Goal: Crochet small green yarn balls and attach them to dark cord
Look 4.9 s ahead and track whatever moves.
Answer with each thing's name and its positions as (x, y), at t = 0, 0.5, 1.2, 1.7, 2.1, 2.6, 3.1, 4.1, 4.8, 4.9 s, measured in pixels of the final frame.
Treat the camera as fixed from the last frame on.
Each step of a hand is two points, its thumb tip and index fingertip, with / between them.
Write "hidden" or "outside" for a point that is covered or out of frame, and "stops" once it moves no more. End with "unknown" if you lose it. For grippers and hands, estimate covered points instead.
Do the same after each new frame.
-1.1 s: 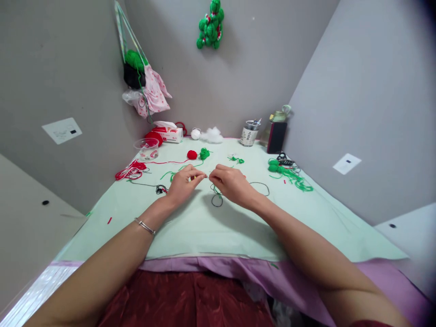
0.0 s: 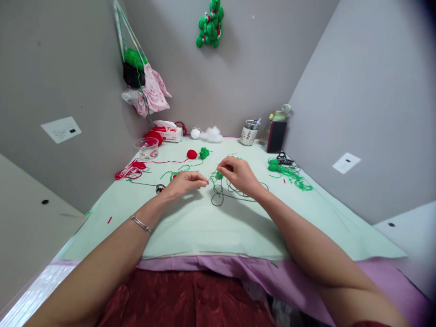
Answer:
dark cord: (221, 193) (255, 190) (219, 195) stops
left hand: (208, 182)/(206, 182) (206, 174)/(207, 174) (210, 182)/(202, 182) (203, 175)/(200, 174) (206, 173)/(206, 177) (208, 183)/(209, 184) (209, 178)/(202, 179) (208, 178)/(205, 180) (206, 179)/(208, 181) (207, 182)/(207, 185)
right hand: (221, 169)/(220, 173) (208, 184)/(208, 190) (213, 178)/(213, 183) (220, 175)/(217, 180) (218, 177)/(217, 182) (216, 179)/(216, 185) (216, 180)/(214, 186) (212, 175)/(211, 179) stops

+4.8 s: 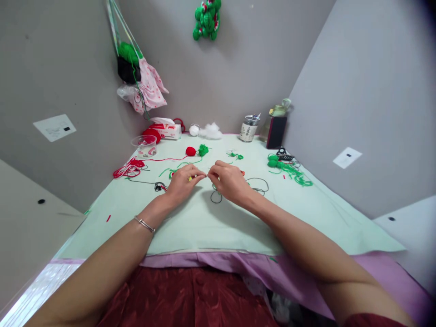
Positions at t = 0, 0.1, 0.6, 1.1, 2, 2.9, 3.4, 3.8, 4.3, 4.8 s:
small green crocheted ball: hidden hidden hidden (219, 171) (206, 175) (195, 165) (201, 170) (206, 161) (200, 164) (201, 168)
dark cord: (217, 193) (218, 192) (218, 192) (224, 189) (214, 188) (203, 192) (203, 193) (201, 187) stops
left hand: (205, 175)/(207, 177) (206, 179)/(205, 182) (206, 173)/(198, 175) (200, 168)/(198, 164) (208, 176)/(209, 172) (194, 159)/(196, 164) (201, 166)/(200, 168) (181, 150)/(181, 161) (201, 167)/(203, 164) (202, 170)/(203, 166)
right hand: (211, 175)/(210, 181) (213, 173)/(212, 179) (212, 175)/(211, 181) (222, 165)/(219, 172) (208, 173)/(214, 185) (210, 173)/(207, 177) (207, 175)/(207, 179) (211, 165)/(214, 168) (208, 170)/(208, 171) (207, 172)/(210, 172)

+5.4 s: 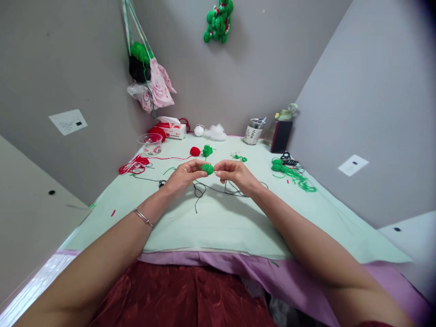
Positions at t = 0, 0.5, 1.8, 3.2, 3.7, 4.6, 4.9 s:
small green crocheted ball: (208, 169) (209, 171) (208, 183) (202, 165) (190, 158) (201, 171) (200, 171)
dark cord: (206, 187) (205, 187) (202, 192) (199, 189) (198, 194) stops
left hand: (209, 173)/(210, 166) (212, 176)/(212, 168) (209, 185)/(212, 184) (204, 161)/(204, 166) (192, 153)/(192, 158) (202, 161)/(210, 173) (200, 161)/(204, 172)
right hand: (215, 174)/(215, 171) (211, 174)/(212, 175) (210, 179)/(209, 181) (204, 173)/(211, 176) (212, 228)/(218, 231) (213, 165)/(207, 172) (232, 159)/(230, 168)

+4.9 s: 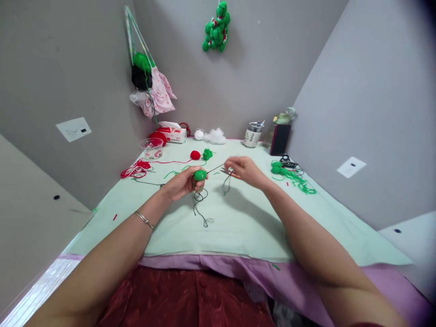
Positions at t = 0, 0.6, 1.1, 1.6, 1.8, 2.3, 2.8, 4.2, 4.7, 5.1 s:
small green crocheted ball: (200, 175) (200, 178) (202, 180) (205, 179) (207, 179) (215, 185) (207, 175) (201, 168) stops
dark cord: (200, 198) (195, 201) (236, 166) (227, 182) (226, 180) (223, 181) (220, 183) (208, 194) stops
left hand: (200, 166)/(204, 177) (203, 169)/(208, 180) (204, 170)/(207, 182) (206, 172)/(210, 174) (208, 174)/(212, 174) (215, 187)/(218, 181) (212, 182)/(209, 175) (206, 173)/(201, 165) stops
right hand: (230, 163)/(229, 172) (215, 172)/(209, 181) (254, 157)/(252, 162) (221, 175)/(223, 185) (228, 158)/(231, 170) (226, 156)/(231, 168) (221, 164)/(222, 178) (212, 174)/(212, 177) (210, 179)/(210, 183) (208, 178)/(208, 180)

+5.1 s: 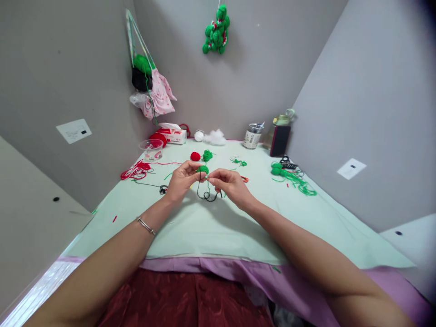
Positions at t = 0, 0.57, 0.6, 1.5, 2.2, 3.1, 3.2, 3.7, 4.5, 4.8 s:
small green crocheted ball: (203, 170) (205, 172) (205, 172) (206, 173) (210, 185) (204, 180) (204, 181) (205, 182) stops
dark cord: (208, 196) (209, 196) (209, 196) (209, 196) (222, 186) (223, 182) (236, 164) (219, 189) (234, 177) (236, 187)
left hand: (208, 175)/(202, 169) (206, 172)/(201, 172) (206, 171)/(201, 172) (209, 176)/(202, 173) (217, 190)/(212, 184) (209, 185)/(206, 179) (210, 186)/(206, 180) (210, 186)/(208, 182) (209, 184)/(207, 180) (209, 186)/(212, 177)
right hand: (209, 180)/(209, 182) (207, 181)/(208, 181) (207, 181)/(208, 182) (208, 180)/(211, 181) (248, 146)/(249, 152) (237, 162)/(240, 168) (262, 146)/(267, 151) (226, 168)/(222, 175) (248, 148)/(250, 156) (235, 163)/(233, 168)

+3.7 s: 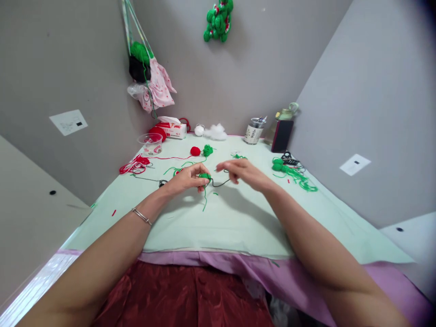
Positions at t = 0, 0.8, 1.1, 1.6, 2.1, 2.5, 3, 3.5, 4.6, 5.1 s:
small green crocheted ball: (205, 177) (205, 175) (208, 175) (208, 172) (207, 171) (204, 167) stops
dark cord: (219, 184) (235, 172) (236, 182) (226, 191) (228, 188) (227, 189) (224, 188) stops
left hand: (210, 181)/(208, 177) (209, 179)/(207, 175) (209, 181)/(212, 172) (210, 175)/(212, 167) (209, 173)/(210, 168) (205, 169)/(208, 162) stops
right hand: (227, 163)/(222, 170) (250, 142)/(252, 150) (236, 157)/(234, 163) (214, 177)/(212, 186) (222, 165)/(219, 174) (221, 169)/(217, 172) (216, 173)/(215, 176) stops

